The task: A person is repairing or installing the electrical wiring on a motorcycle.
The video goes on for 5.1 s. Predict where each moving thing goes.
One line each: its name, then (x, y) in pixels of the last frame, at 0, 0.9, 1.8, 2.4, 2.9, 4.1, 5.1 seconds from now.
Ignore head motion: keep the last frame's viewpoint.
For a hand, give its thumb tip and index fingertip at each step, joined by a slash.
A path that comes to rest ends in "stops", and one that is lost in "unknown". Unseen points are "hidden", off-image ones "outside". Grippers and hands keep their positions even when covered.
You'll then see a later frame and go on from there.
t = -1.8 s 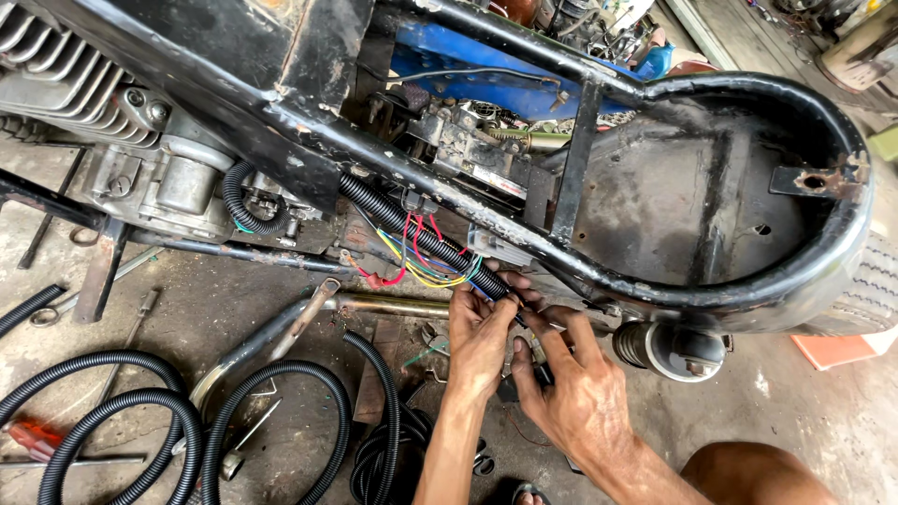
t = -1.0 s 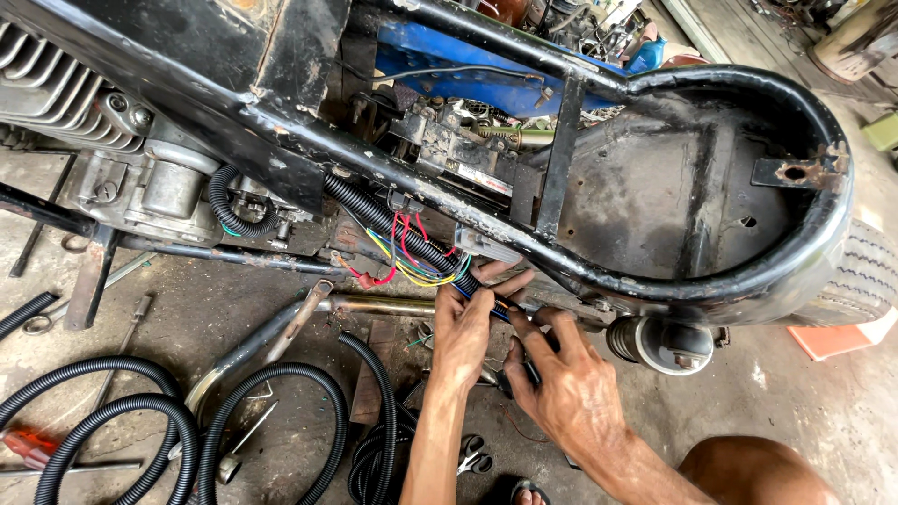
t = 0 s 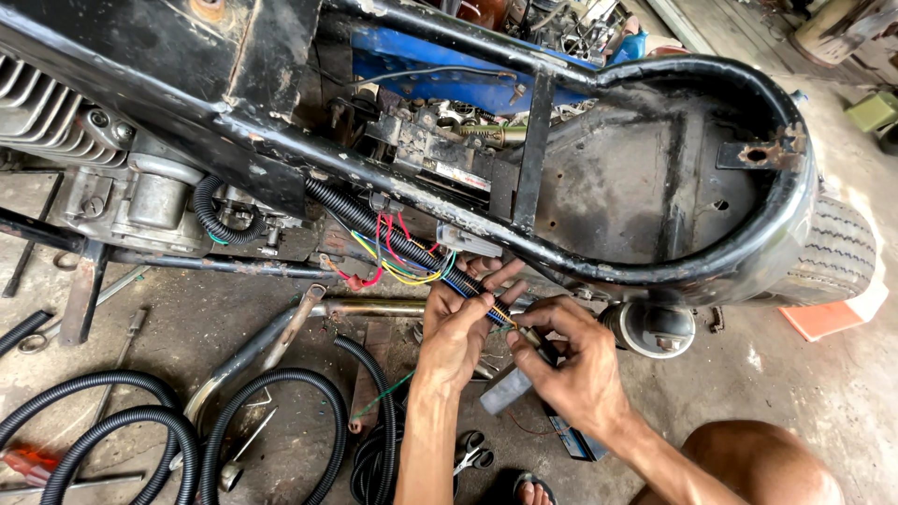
wiring harness in black corrugated sleeve: (408, 248) (409, 253) (417, 253) (418, 247) (422, 252) (416, 236) (414, 230)
dark rectangular CDI box: (514, 384) (508, 377) (502, 387) (514, 362) (508, 371) (552, 355) (547, 346)
green wire with terminal: (384, 394) (386, 357) (364, 400) (344, 361) hidden (337, 400) (454, 318)
left hand: (494, 294)/(485, 276) (493, 295)/(486, 271) (481, 303)/(492, 270) (477, 296)/(468, 262) (485, 289)/(458, 270) (476, 287)/(476, 306) (443, 289)/(430, 297)
right hand: (513, 340)/(517, 327) (517, 327)/(521, 319) (507, 345)/(509, 334) (539, 285)/(508, 294) (553, 298)/(523, 309) (571, 303)/(525, 305) (572, 299)/(525, 292)

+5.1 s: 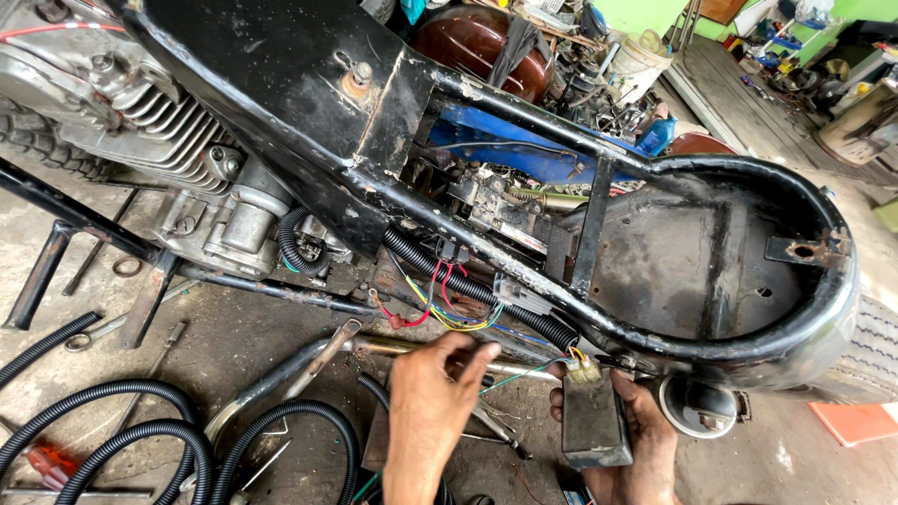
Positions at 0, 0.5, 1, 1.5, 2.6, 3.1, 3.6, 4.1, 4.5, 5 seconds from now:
dark rectangular CDI box: (593, 419) (596, 414) (592, 407) (585, 399) (586, 373) (574, 357) (584, 337) hidden hidden hidden
green wire with terminal: (508, 379) (490, 379) (487, 377) (507, 351) (403, 356) (399, 361) (418, 365) (553, 412) (566, 420) (586, 409)
left hand: (499, 350)/(483, 355) (479, 348)/(472, 348) (456, 315)/(461, 309) (491, 372)/(467, 343) (569, 401)/(548, 371) (577, 390)/(565, 355) (595, 363)/(555, 335) (518, 347)/(531, 358) (522, 353)/(529, 373) (530, 348)/(546, 368)
right hand: (622, 375)/(572, 361) (615, 367)/(557, 359) (615, 365)/(559, 351) (610, 359)/(549, 357) (574, 378)/(553, 388) (574, 362)/(550, 375) (592, 357)/(565, 365) (557, 389)/(553, 402) (719, 333)/(701, 299) (601, 314)/(655, 335)

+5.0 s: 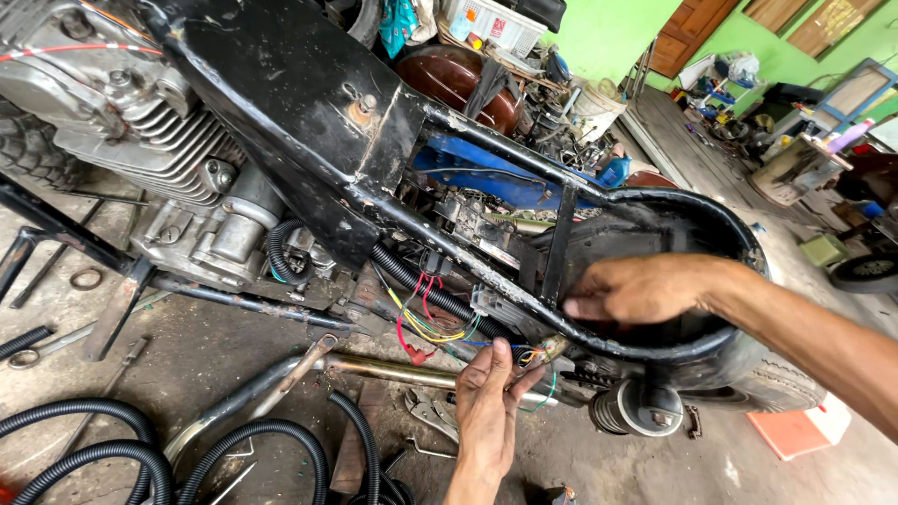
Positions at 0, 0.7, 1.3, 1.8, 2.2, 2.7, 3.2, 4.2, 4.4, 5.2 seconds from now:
green wire with terminal: (550, 387) (565, 377) (555, 363) (532, 360) stops
left hand: (501, 343)/(515, 362) (540, 352)/(529, 361) (544, 344)/(520, 340) (512, 347)/(515, 338) (488, 328)/(470, 312) (485, 332)/(481, 323) (457, 308)/(448, 297) (460, 309)/(449, 298) (458, 304)/(444, 291) (464, 319)/(448, 311)
right hand: (563, 312)/(608, 329) (572, 312)/(596, 313) (567, 289)/(563, 284) (568, 287)/(574, 287) (567, 291)/(567, 290) (574, 292)/(573, 280) (573, 296)/(562, 285) (578, 301)/(586, 296) (579, 301)/(568, 284) (523, 384)/(515, 323)

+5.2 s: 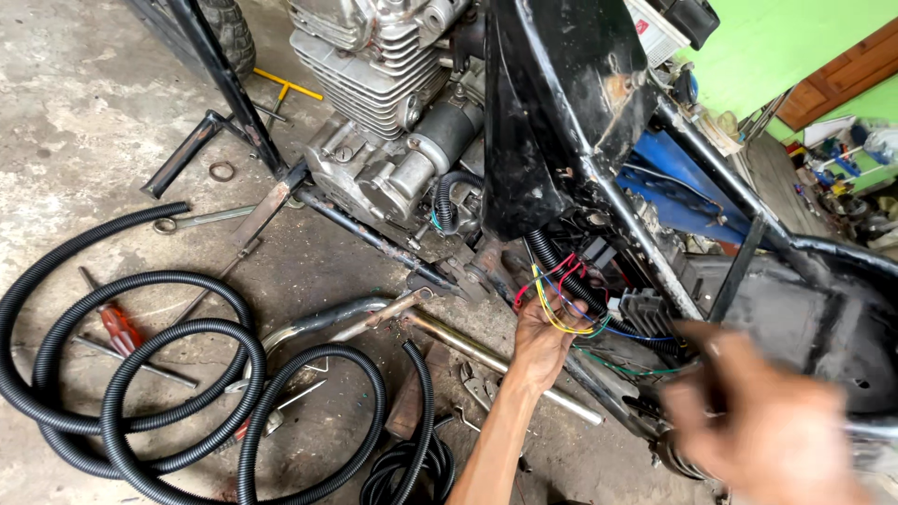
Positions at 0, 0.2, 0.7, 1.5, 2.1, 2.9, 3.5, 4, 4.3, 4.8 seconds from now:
left hand: (581, 307)/(565, 295) (581, 305)/(563, 295) (574, 301)/(564, 291) (578, 305)/(567, 295) (572, 303)/(560, 289) (585, 307)/(579, 280) (594, 301)/(593, 273) (596, 330)/(598, 320) (628, 388)/(620, 367) (687, 396)/(672, 392)
right hand: (675, 385)/(685, 325) (578, 368)/(609, 281) (581, 335)/(595, 277) (572, 331)/(598, 284) (579, 324)/(595, 291) (584, 376)/(599, 363) (636, 338)/(600, 353) (636, 334)/(611, 352) (644, 401)/(640, 393) (891, 369)/(888, 347)

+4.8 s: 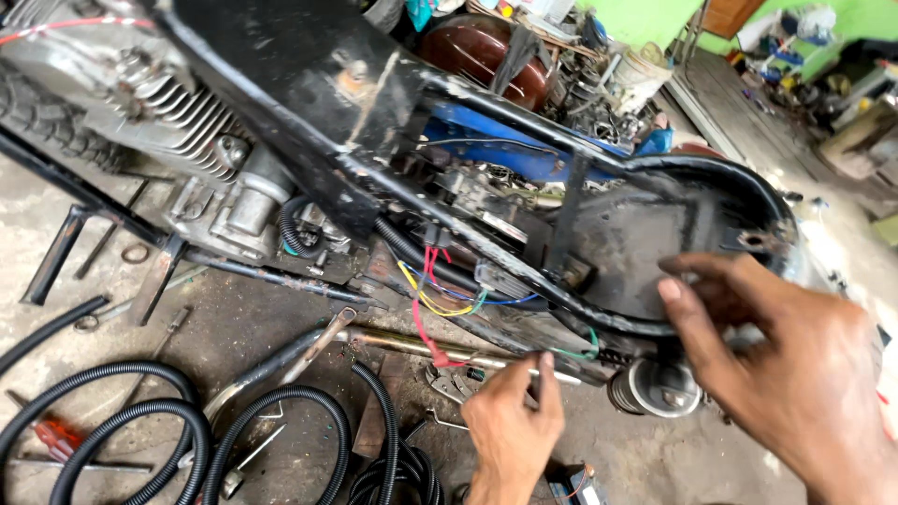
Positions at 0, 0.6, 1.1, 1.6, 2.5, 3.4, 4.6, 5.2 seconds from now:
wiring harness in black corrugated sleeve: (452, 275) (452, 275) (452, 275) (452, 275) hidden (479, 282) (418, 250) (453, 272)
green wire with terminal: (578, 353) (592, 268) (584, 253) (606, 265) (584, 247) (557, 225) hidden (555, 301)
left hand: (550, 361)/(545, 360) (596, 344)/(594, 334) (462, 336)/(473, 338) (381, 346)/(338, 352) (654, 181)/(650, 212) (622, 151)/(612, 174) (622, 328)/(613, 289) (537, 311)/(529, 314)
right hand: (672, 291)/(672, 269) (635, 306)/(597, 313) (607, 307)/(604, 301) (635, 264)/(634, 246) (656, 252)/(658, 232) (590, 273)/(609, 261) (584, 269)/(588, 264) (612, 252)/(568, 259)

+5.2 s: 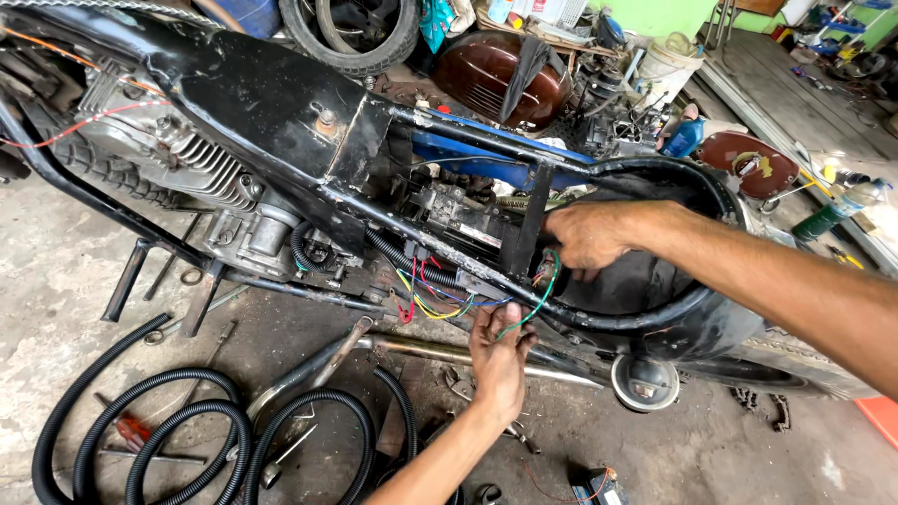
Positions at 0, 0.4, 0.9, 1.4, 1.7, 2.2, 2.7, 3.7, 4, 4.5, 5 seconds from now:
green wire with terminal: (542, 299) (545, 296) (541, 315) (535, 288) (533, 273) (524, 265) (524, 271) (514, 272) (510, 277) (519, 275) (512, 276)
left hand: (515, 309)/(509, 312) (514, 309)/(495, 294) (493, 301)/(501, 307) (514, 298)/(492, 301) (510, 298)/(486, 300) (501, 303)/(479, 299) (502, 309)/(479, 307) (499, 303)/(479, 304) (496, 308)/(468, 305) (494, 305)/(463, 295) (495, 304)/(465, 302)
right hand: (573, 250)/(539, 259) (574, 244)/(578, 254) (555, 263)/(570, 268) (544, 260)/(559, 254) (559, 288)/(574, 257) (558, 289)/(581, 263) (558, 281)/(584, 264) (566, 298)/(561, 252) (551, 288)/(561, 253) (555, 283)/(569, 255) (551, 284)/(562, 261)

